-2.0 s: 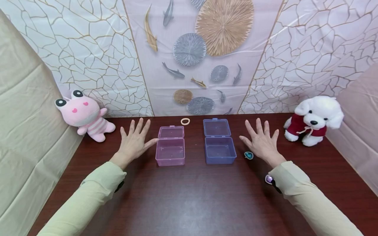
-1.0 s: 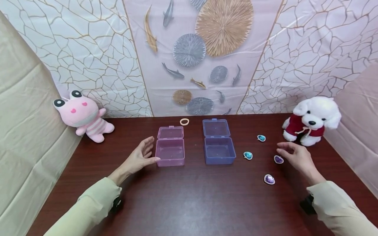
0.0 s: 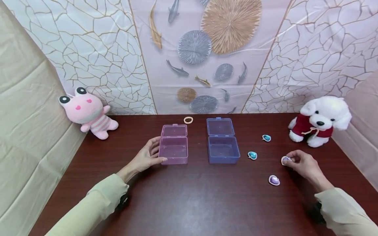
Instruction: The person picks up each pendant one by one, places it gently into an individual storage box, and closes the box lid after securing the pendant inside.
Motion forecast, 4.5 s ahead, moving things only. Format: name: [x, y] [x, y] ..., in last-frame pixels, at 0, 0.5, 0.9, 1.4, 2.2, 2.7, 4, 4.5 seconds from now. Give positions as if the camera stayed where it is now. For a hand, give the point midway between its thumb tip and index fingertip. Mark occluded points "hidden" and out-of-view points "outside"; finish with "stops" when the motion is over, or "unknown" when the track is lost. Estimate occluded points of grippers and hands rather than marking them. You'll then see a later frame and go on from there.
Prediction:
purple gem pendant: [286, 161] [243, 139] [180, 141] [165, 150] [165, 156] [166, 160] stops
right hand: [287, 159] [245, 137] [185, 140] [171, 148] [172, 154] [172, 155] [268, 162] [276, 174]

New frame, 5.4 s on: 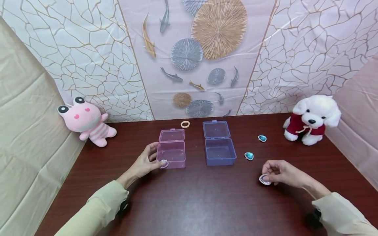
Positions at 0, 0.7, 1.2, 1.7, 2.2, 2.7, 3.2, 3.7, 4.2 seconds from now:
purple gem pendant: [265, 179] [192, 150] [169, 146] [166, 148] [164, 150] [163, 153] stops
right hand: [266, 176] [196, 147] [173, 144] [171, 146] [169, 148] [169, 149] [170, 151] [169, 151] [172, 147]

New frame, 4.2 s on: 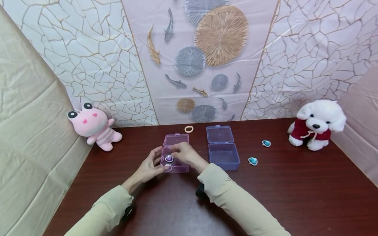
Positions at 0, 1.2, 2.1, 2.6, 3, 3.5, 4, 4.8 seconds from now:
turquoise gem pendant: [253, 161] [253, 161] [252, 156] [222, 147] [216, 154] [214, 161] [215, 164] [216, 164]
left hand: [170, 156] [215, 153] stops
right hand: [176, 151] [254, 156] [254, 154] [226, 145] [220, 151] [219, 159] stops

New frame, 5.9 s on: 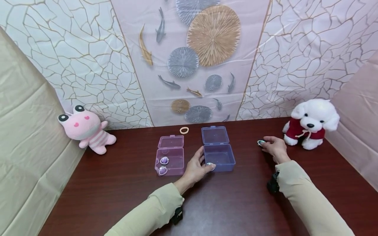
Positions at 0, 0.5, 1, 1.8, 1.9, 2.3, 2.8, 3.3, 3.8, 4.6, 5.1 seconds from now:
turquoise gem pendant: [261, 142] [260, 143] [256, 145] [221, 141] [219, 143] [213, 148] [211, 153] stops
right hand: [265, 140] [263, 142] [257, 143] [226, 140] [223, 142] [218, 147] [216, 151] [215, 154] [214, 155] [216, 154] [232, 133]

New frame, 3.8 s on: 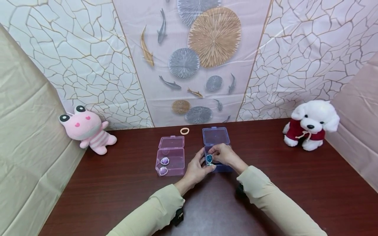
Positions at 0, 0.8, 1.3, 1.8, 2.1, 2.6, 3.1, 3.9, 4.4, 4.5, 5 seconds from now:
left hand: [213, 156] [213, 156] [213, 156] [213, 157] [213, 157] [213, 156] [214, 158] [212, 152] [213, 151] [213, 151] [184, 143]
right hand: [215, 155] [216, 154] [232, 133] [232, 135] [231, 134] [234, 138] [236, 150] [236, 149] [237, 149] [237, 149] [229, 136]

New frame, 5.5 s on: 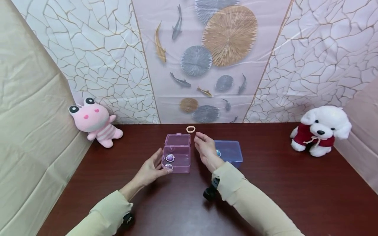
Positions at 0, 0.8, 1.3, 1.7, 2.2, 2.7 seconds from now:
right hand: [199, 134] [191, 134] [192, 132] [194, 138] [193, 149] [194, 153]

